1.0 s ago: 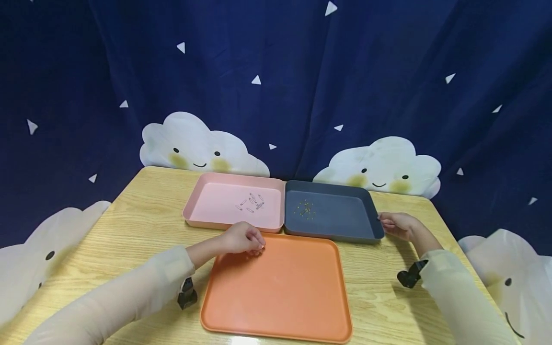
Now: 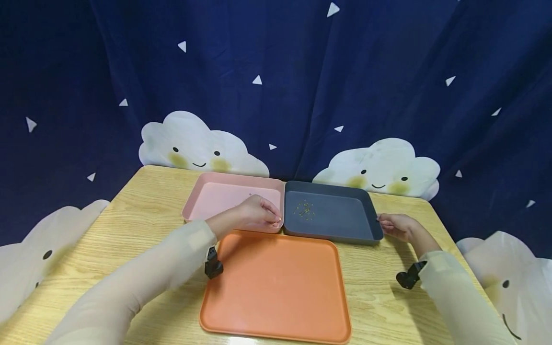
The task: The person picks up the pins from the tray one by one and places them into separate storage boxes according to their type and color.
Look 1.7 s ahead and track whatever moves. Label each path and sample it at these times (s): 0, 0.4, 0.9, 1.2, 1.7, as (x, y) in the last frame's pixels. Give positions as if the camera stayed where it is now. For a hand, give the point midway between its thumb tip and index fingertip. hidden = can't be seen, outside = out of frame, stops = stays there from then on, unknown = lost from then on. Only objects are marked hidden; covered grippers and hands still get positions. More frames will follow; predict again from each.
small gold pin: (280, 220) (291, 208) (300, 201) (305, 198) hidden
left hand: (282, 220) (293, 210) (302, 201) (308, 197) unknown

